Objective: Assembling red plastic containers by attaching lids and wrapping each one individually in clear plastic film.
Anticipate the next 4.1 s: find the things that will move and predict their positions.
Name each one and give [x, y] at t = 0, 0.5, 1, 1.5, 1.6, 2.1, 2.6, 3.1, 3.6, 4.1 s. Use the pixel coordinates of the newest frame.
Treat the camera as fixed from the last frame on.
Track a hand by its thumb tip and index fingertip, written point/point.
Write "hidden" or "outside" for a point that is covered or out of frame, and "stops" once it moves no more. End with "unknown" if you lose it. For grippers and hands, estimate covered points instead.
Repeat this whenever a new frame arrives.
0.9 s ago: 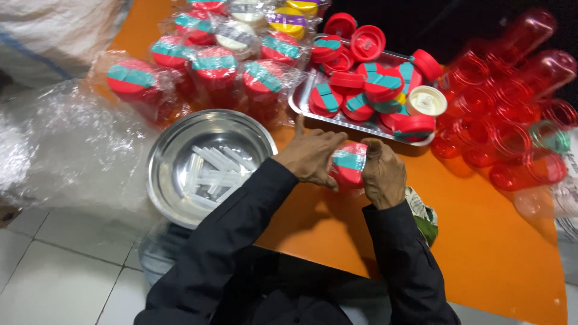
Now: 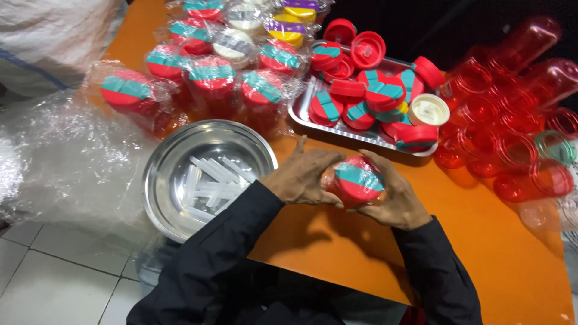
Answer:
plastic-wrapped red container with red and teal lid: [356, 182] [349, 182] [329, 105] outside outside outside outside outside outside outside
left hand: [344, 207]/[344, 160] [342, 198]/[339, 162] [323, 127]/[312, 70] [252, 31]/[245, 17] [251, 32]/[247, 21] [258, 41]/[250, 37] [264, 28]/outside [262, 34]/outside [260, 35]/outside [258, 36]/[250, 3]
right hand: [346, 209]/[361, 152] [342, 205]/[361, 156] [322, 131]/[359, 74] [263, 5]/outside outside outside outside outside outside outside

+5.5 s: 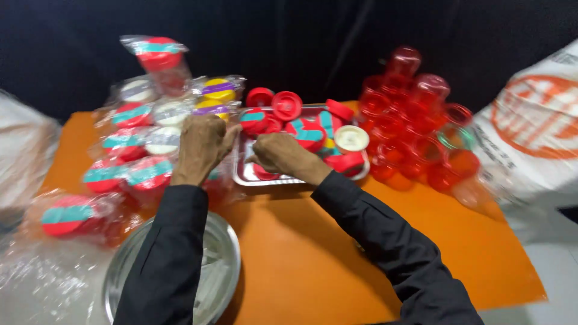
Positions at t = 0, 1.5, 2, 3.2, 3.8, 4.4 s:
clear plastic container: [475, 190] [474, 205] [365, 203] [311, 196] [289, 190] [289, 199]
green patterned cloth: hidden [389, 251] [383, 258] [344, 174] [303, 184] [285, 196]
left hand: [240, 131]/[223, 140] [405, 232]/[415, 210] [377, 222]/[360, 189] [299, 200]/[307, 176] [282, 182]/[280, 167] [272, 181]/[289, 178]
right hand: [251, 159]/[261, 154] [458, 207]/[492, 180] [354, 221]/[375, 171] [343, 186]/[348, 177] [296, 224]/[293, 189] [277, 238]/[265, 194]

